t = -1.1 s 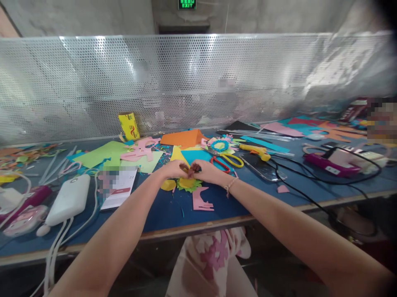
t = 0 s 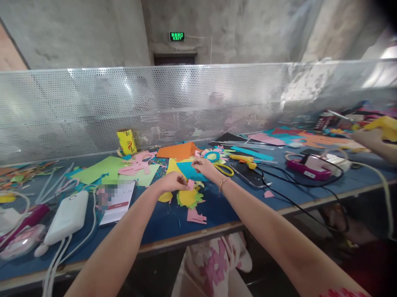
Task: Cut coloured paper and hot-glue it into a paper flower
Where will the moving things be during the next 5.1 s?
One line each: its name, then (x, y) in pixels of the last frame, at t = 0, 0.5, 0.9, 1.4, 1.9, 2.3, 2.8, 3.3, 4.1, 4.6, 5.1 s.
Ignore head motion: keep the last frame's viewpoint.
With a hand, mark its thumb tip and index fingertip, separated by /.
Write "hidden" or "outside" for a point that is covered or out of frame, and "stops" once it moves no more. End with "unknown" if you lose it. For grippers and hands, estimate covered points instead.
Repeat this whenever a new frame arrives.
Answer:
green and yellow paper flower: (189, 196) (184, 172) (184, 173) (185, 170) (184, 172) (183, 173) (185, 171) (180, 166) (177, 163) (183, 172) (183, 178)
left hand: (191, 190)/(185, 189) (185, 170)/(184, 164) (185, 163)/(184, 163) (185, 164)/(180, 167) (184, 163)/(182, 167) (184, 164)/(180, 168) (186, 165)/(182, 169) (181, 163)/(178, 163) (178, 165)/(175, 164) (182, 171)/(182, 169) (178, 177)/(183, 178)
right hand: (193, 166)/(193, 166) (188, 171)/(186, 165) (184, 170)/(186, 167) (186, 167)/(191, 166) (185, 165)/(188, 167) (184, 167)/(186, 169) (185, 165)/(188, 169) (185, 169)/(189, 169) (195, 164)/(195, 163) (235, 162)/(250, 164) (237, 155)/(248, 160)

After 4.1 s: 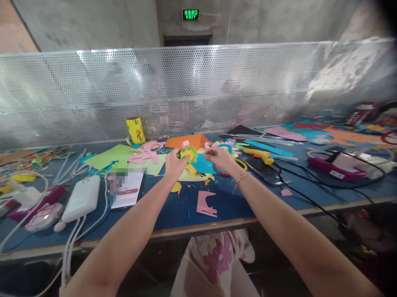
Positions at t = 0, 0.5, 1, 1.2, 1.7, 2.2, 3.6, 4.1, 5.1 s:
green and yellow paper flower: (188, 154) (193, 164) (193, 169) (191, 169) (185, 167) (186, 167) (186, 165) (185, 150) (186, 152)
yellow hot glue gun: (259, 154) (257, 153) (258, 150) (263, 138) (203, 154) (199, 159) (202, 158) (230, 152) (239, 156)
left hand: (189, 156)/(186, 155) (192, 163)/(192, 160) (188, 168)/(193, 169) (185, 169)/(192, 168) (181, 170)/(186, 165) (181, 170)/(187, 166) (180, 168)/(185, 163) (186, 153)/(182, 150) unknown
right hand: (206, 155)/(206, 155) (250, 156)/(266, 159) (253, 149)/(265, 155) (262, 144)/(273, 145) (212, 161)/(214, 152) (208, 166)/(208, 157) (213, 163)/(210, 155) (227, 153)/(231, 150) (195, 151)/(197, 153)

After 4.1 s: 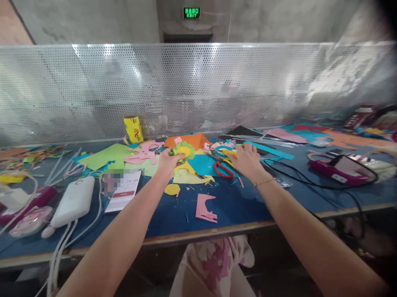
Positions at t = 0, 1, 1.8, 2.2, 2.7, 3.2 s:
green and yellow paper flower: (184, 151) (185, 153) (186, 154) (187, 155) (191, 156) (193, 158)
yellow hot glue gun: (231, 153) (240, 159) stops
right hand: (227, 154)/(232, 151) (195, 152)/(196, 155) (194, 153)/(198, 156) (196, 155)/(200, 156) (200, 154)/(199, 150) (201, 154)/(202, 151)

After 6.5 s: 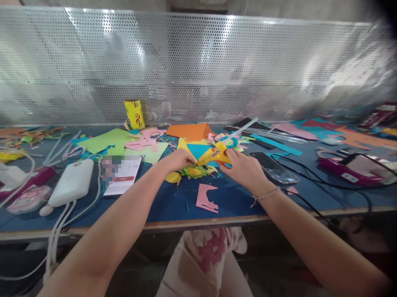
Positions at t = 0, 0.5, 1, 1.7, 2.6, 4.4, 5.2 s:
yellow hot glue gun: (214, 153) (209, 157) (208, 162) (207, 164) (209, 169) (263, 154) (263, 154)
left hand: (191, 164)/(196, 168) (189, 164)/(194, 164) (188, 164)/(195, 165) (188, 165)/(195, 163) (188, 165)/(195, 163) (189, 163)/(193, 161) (192, 157)/(193, 149)
right hand: (220, 162)/(226, 157) (217, 164)/(220, 159) (219, 167)/(219, 164) stops

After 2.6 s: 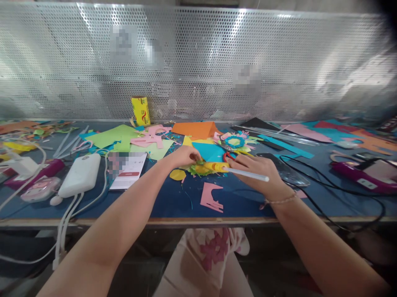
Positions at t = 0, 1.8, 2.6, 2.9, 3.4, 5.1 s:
green and yellow paper flower: (200, 170) (201, 169) (202, 166) (206, 157) (200, 159) (203, 168)
yellow hot glue gun: (215, 167) (272, 155) (272, 155) (272, 155) (272, 155) (267, 151)
left hand: (193, 163)/(200, 162) (194, 161)/(198, 159) (197, 155)/(199, 147) (202, 146)/(199, 137) (206, 145)/(201, 136) (201, 164)/(199, 159)

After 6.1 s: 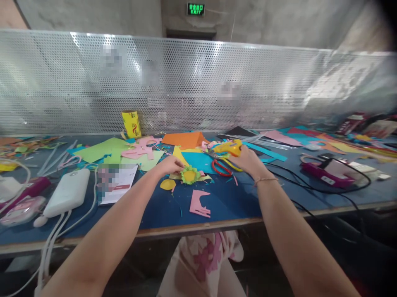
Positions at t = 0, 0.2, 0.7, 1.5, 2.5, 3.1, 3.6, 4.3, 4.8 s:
green and yellow paper flower: (190, 175) (189, 176) (189, 176) (189, 175) (189, 176) (189, 176) (190, 172) (179, 155) (187, 157)
yellow hot glue gun: (228, 148) (205, 158) (203, 159) (203, 159) (203, 161) (203, 161) (241, 156) (245, 158) (245, 158)
left hand: (184, 172)/(187, 170) (183, 172)/(187, 169) (183, 171)/(186, 169) (181, 171)/(186, 170) (181, 172)/(186, 170) (182, 172)/(186, 169) (184, 166)/(186, 165) (172, 148)/(175, 148) (181, 149)/(184, 148)
right hand: (228, 156)/(232, 152) (210, 166)/(212, 159) (208, 168)/(209, 160) (211, 166)/(210, 158) (210, 167)/(209, 162) (208, 169)/(210, 159) (239, 158)/(243, 158) (184, 149)/(187, 142) (189, 152)/(192, 155)

